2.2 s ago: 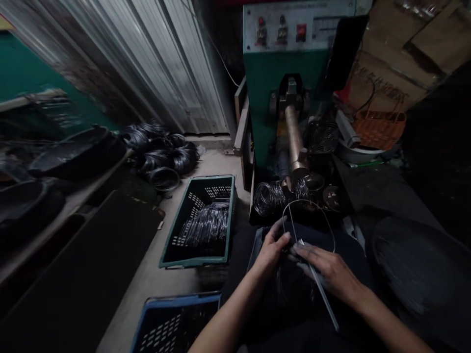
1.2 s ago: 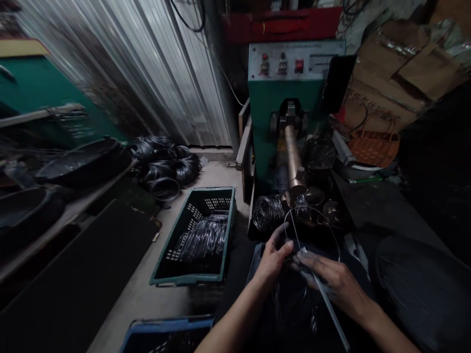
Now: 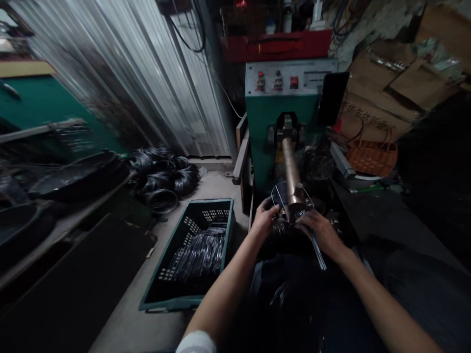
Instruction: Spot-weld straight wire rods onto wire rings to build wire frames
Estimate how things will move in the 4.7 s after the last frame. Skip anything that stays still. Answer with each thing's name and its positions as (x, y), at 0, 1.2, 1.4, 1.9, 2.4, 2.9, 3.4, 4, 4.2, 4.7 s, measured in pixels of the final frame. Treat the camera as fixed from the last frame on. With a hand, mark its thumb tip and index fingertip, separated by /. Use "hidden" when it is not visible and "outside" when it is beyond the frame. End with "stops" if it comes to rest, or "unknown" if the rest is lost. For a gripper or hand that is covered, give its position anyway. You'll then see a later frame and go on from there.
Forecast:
wire ring: (291, 203) (287, 274) (286, 272) (283, 261) (280, 246) (276, 205) (292, 251) hidden hidden hidden
bunch of straight wire rods: (316, 246) (340, 343) (333, 333) (333, 315) (328, 290) (321, 201) (338, 239) (393, 284) (374, 274) (368, 314)
left hand: (281, 206)/(276, 197) (279, 256)/(274, 262) (277, 253)/(273, 261) (275, 244)/(270, 252) (271, 232)/(265, 237) (269, 197)/(264, 202) (281, 231)/(275, 239) (314, 245)/(306, 240) (286, 310)/(281, 308) (294, 336)/(291, 304)
right hand: (299, 225)/(296, 225) (319, 323)/(306, 294) (312, 311)/(296, 284) (309, 298)/(296, 274) (305, 274)/(297, 250) (293, 205)/(298, 213) (308, 239)/(316, 245) (377, 291)/(371, 283) (371, 284)/(372, 280) (354, 310)/(348, 301)

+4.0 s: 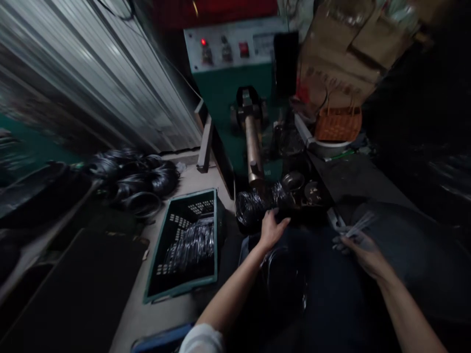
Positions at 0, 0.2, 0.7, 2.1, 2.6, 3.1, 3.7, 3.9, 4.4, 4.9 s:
wire ring: hidden (284, 279) (282, 278) (288, 228) (286, 224) (286, 221) (264, 183) (263, 180) (265, 204) (266, 245)
bunch of straight wire rods: (355, 230) (340, 226) (333, 257) (296, 272) (295, 268) (297, 264) (291, 215) (291, 214) (300, 245) (310, 237)
left hand: (291, 214)/(284, 211) (274, 270)/(270, 270) (280, 288)/(277, 265) (268, 232)/(266, 219) (268, 229)/(265, 216) (268, 228)/(265, 214) (255, 185)/(250, 179) (254, 183)/(249, 177) (255, 196)/(255, 196) (258, 237)/(253, 240)
right hand: (342, 239)/(339, 233) (338, 235)/(340, 231) (322, 257)/(319, 252) (289, 260)/(273, 246) (289, 256)/(272, 242) (288, 255)/(271, 241) (273, 202)/(272, 202) (273, 200)/(271, 201) (281, 221)/(272, 220) (298, 253)/(299, 251)

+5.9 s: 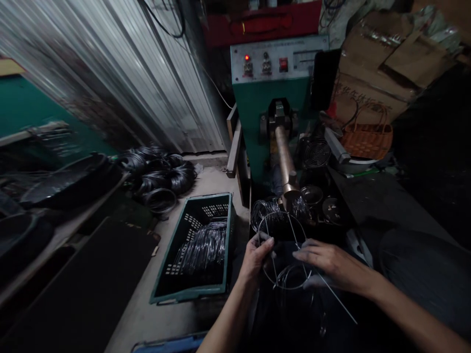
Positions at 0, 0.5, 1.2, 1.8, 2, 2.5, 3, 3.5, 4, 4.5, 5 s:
wire ring: (283, 249) (280, 226) (271, 197) (318, 212) hidden hidden hidden hidden hidden hidden hidden
wire ring: hidden hidden hidden hidden hidden (296, 299) (310, 264) (312, 254) (313, 249) (313, 244) (308, 238)
bunch of straight wire rods: (329, 288) (331, 247) (314, 187) (399, 265) (396, 267) (361, 247) (299, 268) (298, 256) (298, 251) (298, 246) (294, 235)
left hand: (273, 238)/(268, 244) (271, 221)/(265, 224) (264, 192)/(259, 197) (317, 210)/(311, 212) (313, 233)/(305, 226) (295, 323)/(294, 300) (293, 267)/(288, 251) (293, 260)/(289, 247) (295, 260)/(290, 246) (295, 256)/(290, 241) (292, 246)/(286, 235)
right hand: (308, 282)/(293, 257) (303, 239)/(299, 223) (287, 194)/(294, 202) (362, 250)/(356, 246) (361, 259)/(355, 253) (356, 255)/(358, 245) (306, 307)/(293, 275) (305, 290)/(292, 262) (307, 286)/(293, 261) (309, 282)/(294, 256) (304, 268)/(292, 245)

